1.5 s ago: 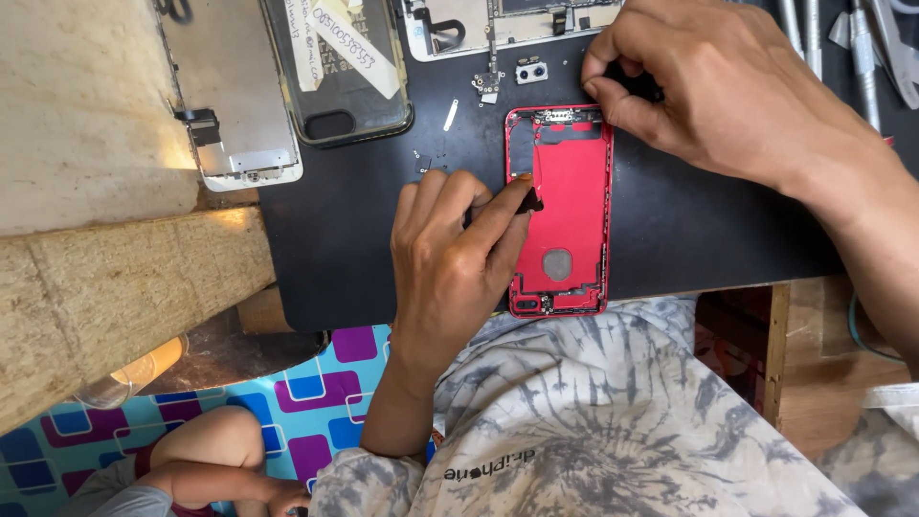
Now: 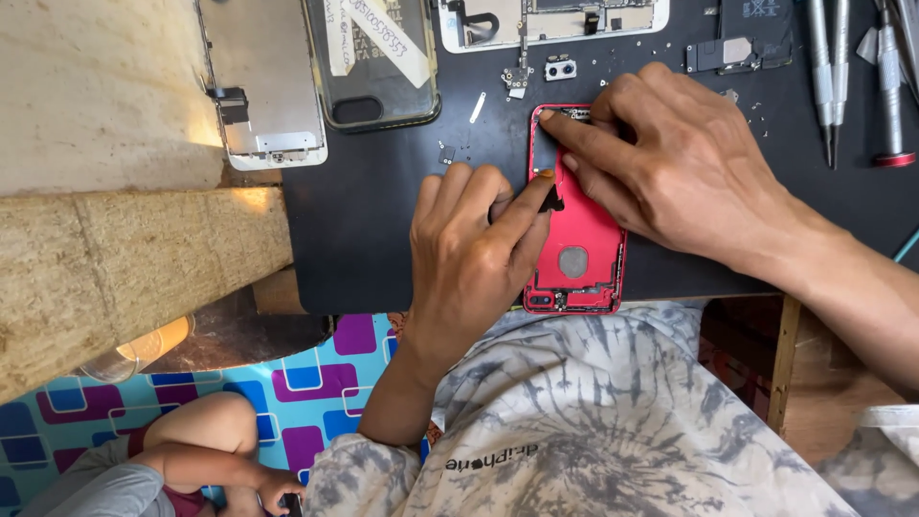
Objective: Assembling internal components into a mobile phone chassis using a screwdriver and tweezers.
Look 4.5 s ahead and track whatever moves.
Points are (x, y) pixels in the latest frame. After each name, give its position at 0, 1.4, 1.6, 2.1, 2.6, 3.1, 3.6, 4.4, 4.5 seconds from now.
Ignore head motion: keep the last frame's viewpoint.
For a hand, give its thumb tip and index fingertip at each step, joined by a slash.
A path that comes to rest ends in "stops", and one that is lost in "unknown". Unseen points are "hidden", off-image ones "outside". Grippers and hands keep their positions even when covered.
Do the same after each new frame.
left hand: (543, 208)/(556, 176) (584, 235)/(554, 179) (583, 231)/(557, 174) (584, 232)/(555, 177) (582, 235)/(556, 176) (573, 225)/(554, 176) stops
right hand: (574, 150)/(553, 116) (631, 176)/(614, 139) (686, 146)/(673, 97) (771, 110)/(765, 78) (809, 75)/(814, 44) (842, 50)/(850, 19) (837, 66)/(847, 31) (838, 70)/(853, 38) (865, 58)/(879, 27)

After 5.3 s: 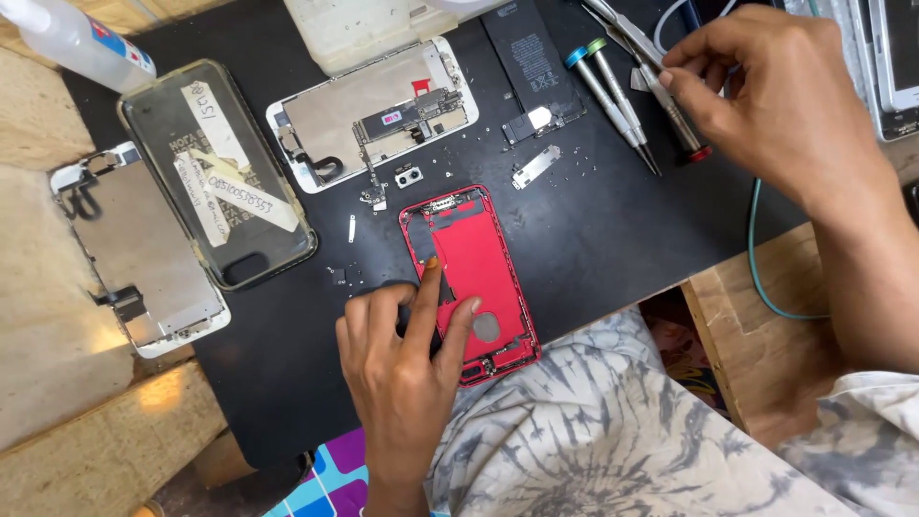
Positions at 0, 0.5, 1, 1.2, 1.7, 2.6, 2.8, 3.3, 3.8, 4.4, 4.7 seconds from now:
red phone chassis: (470, 284) (472, 281) (458, 293) (457, 293) (460, 290) (462, 292) (463, 292) (463, 292) (462, 294) (451, 305) (453, 297)
silver screwdriver with red cap: (665, 101) (657, 84) (736, 209) (702, 180) (653, 92) (645, 98) (644, 96) (643, 97) (645, 95) (644, 132) (615, 187)
left hand: (473, 305)/(442, 268) (478, 303)/(444, 266) (468, 312)/(427, 275) (466, 310)/(428, 272) (464, 311)/(431, 276) (464, 312)/(432, 277) (464, 313)/(433, 275) (466, 313)/(435, 276) (465, 315)/(434, 278) (464, 328)/(418, 287) (508, 408)/(432, 328)
right hand: (682, 75)/(680, 61) (684, 104)/(696, 98) (714, 224)/(726, 197) (675, 199)/(685, 170) (630, 116)/(634, 99) (629, 95)/(629, 83) (630, 88)/(631, 79) (636, 69)/(634, 62) (645, 57)/(639, 54) (644, 120)/(623, 112) (615, 173)/(673, 141)

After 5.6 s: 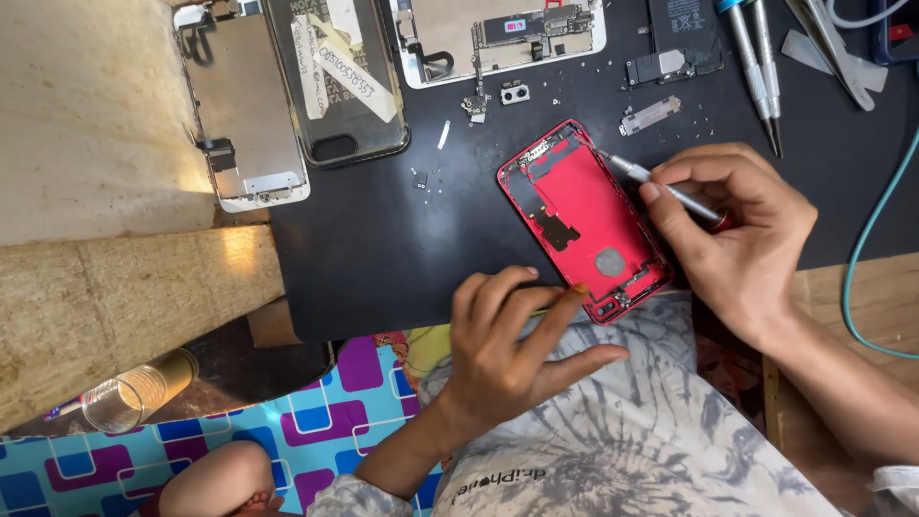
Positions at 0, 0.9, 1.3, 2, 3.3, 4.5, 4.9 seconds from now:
red phone chassis: (584, 221) (591, 204) (589, 203) (588, 204) (589, 206) (591, 208) (599, 212)
silver screwdriver with red cap: (661, 190) (622, 194) (619, 193) (617, 191) (609, 187) (617, 190) (847, 139)
left hand: (625, 343)/(585, 289) (545, 188)/(521, 148) (546, 188)/(523, 153) (545, 189)/(525, 154) (543, 190)/(522, 152) (542, 191)/(523, 154) (547, 194)/(549, 170)
right hand: (651, 192)/(664, 182) (615, 205)/(623, 194) (612, 202)/(623, 192) (609, 202)/(618, 190) (584, 189)/(605, 160) (591, 181)/(614, 171) (870, 227)/(832, 103)

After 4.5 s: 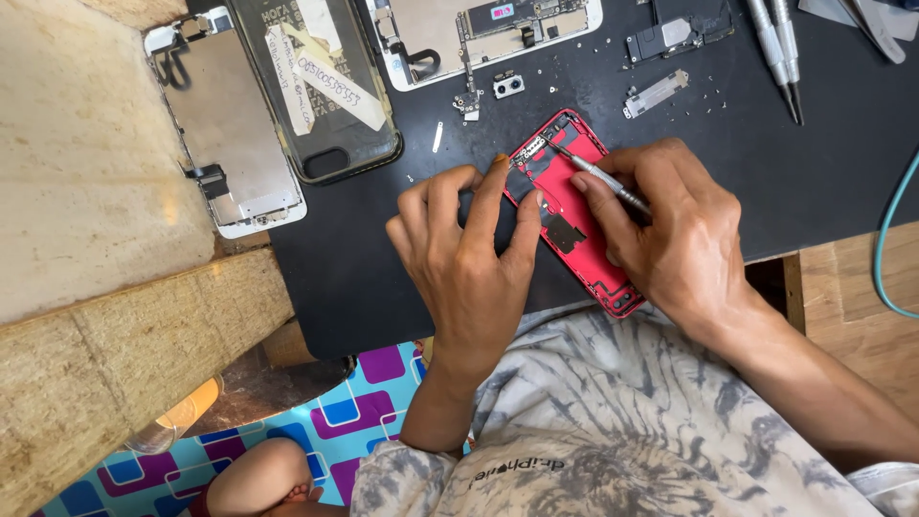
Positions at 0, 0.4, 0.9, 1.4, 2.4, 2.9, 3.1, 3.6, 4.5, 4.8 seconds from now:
red phone chassis: (586, 214) (594, 218) (601, 213) (599, 215) (598, 216) (599, 217) (597, 216) (587, 216) (570, 226) (572, 227)
silver screwdriver with red cap: (615, 188) (875, 117) (831, 28) (829, 39) (811, 43) (812, 40) (811, 38) (854, 47) (639, 76) (630, 84)
left hand: (532, 197)/(508, 161) (538, 202)/(537, 177) (539, 197)/(516, 169) (537, 199)/(511, 171) (539, 200)/(512, 172) (540, 199)/(513, 174) (538, 198)/(511, 173) (531, 202)/(502, 176) (530, 206)/(503, 185) (531, 206)/(504, 185)
right hand: (586, 180)/(610, 168) (902, 219)/(856, 74) outside (831, 29)/outside (827, 10)/outside (826, 7)/outside (828, 10)/outside (867, 24)/(856, 23) (582, 101)/(707, 28) (574, 113)/(699, 34)

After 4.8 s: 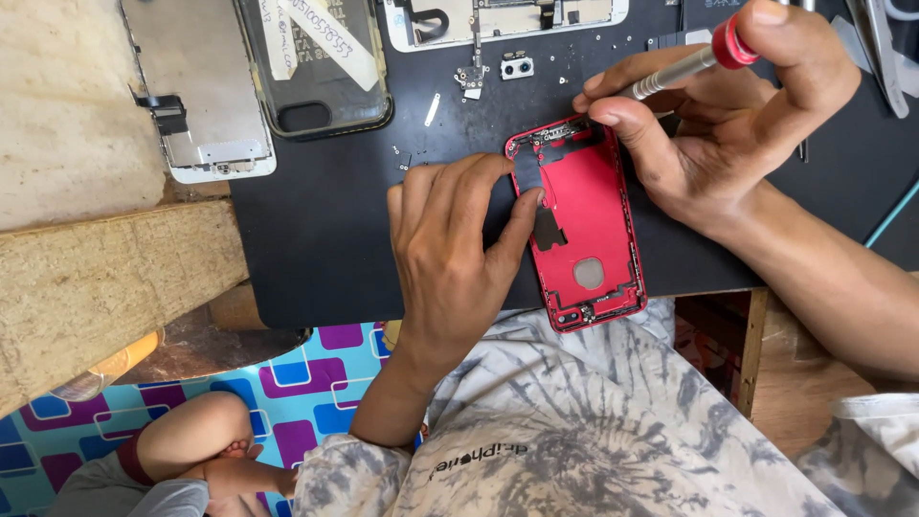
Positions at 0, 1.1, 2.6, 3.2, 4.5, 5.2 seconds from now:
silver screwdriver with red cap: (672, 75) (638, 97) (704, 42) (905, 28) (835, 28) (833, 32)
right hand: (599, 99)/(772, 27) (577, 108)/(713, 55) (638, 59)/outside (830, 40)/outside (814, 25)/outside (812, 21)/outside

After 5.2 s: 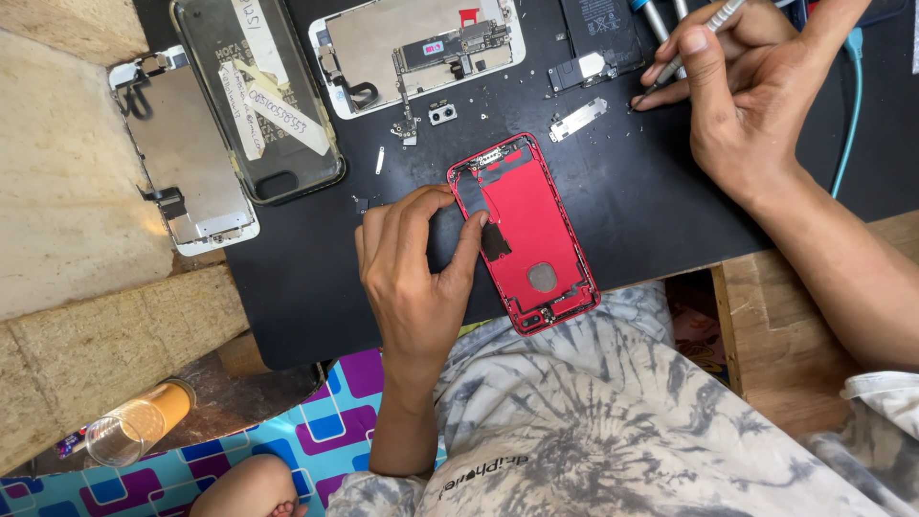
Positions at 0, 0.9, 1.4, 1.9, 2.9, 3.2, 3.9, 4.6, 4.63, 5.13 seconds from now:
red phone chassis: (524, 234) (509, 242) (510, 242) (504, 243) (504, 244) (503, 245) (504, 244) (507, 250) stops
silver screwdriver with red cap: (701, 39) (732, 41) (590, 62) (517, 112) (502, 127) (500, 135) (498, 128) (490, 125) (489, 124) (482, 136)
left hand: (477, 219)/(451, 198) (470, 222)/(443, 204) (471, 224)/(445, 203) (467, 224)/(440, 203) (468, 224)/(439, 203) (467, 224)/(440, 203) (468, 224)/(439, 203) (469, 229)/(440, 208) (469, 229)/(440, 208) (464, 232)/(436, 215)
right hand: (687, 32)/outside (717, 33)/(707, 27) (562, 77)/(655, 15) (500, 130)/(548, 68) (484, 146)/(520, 89) (490, 148)/(522, 107) (483, 147)/(512, 89) (475, 138)/(503, 84) (476, 134)/(505, 82) (469, 140)/(492, 96)

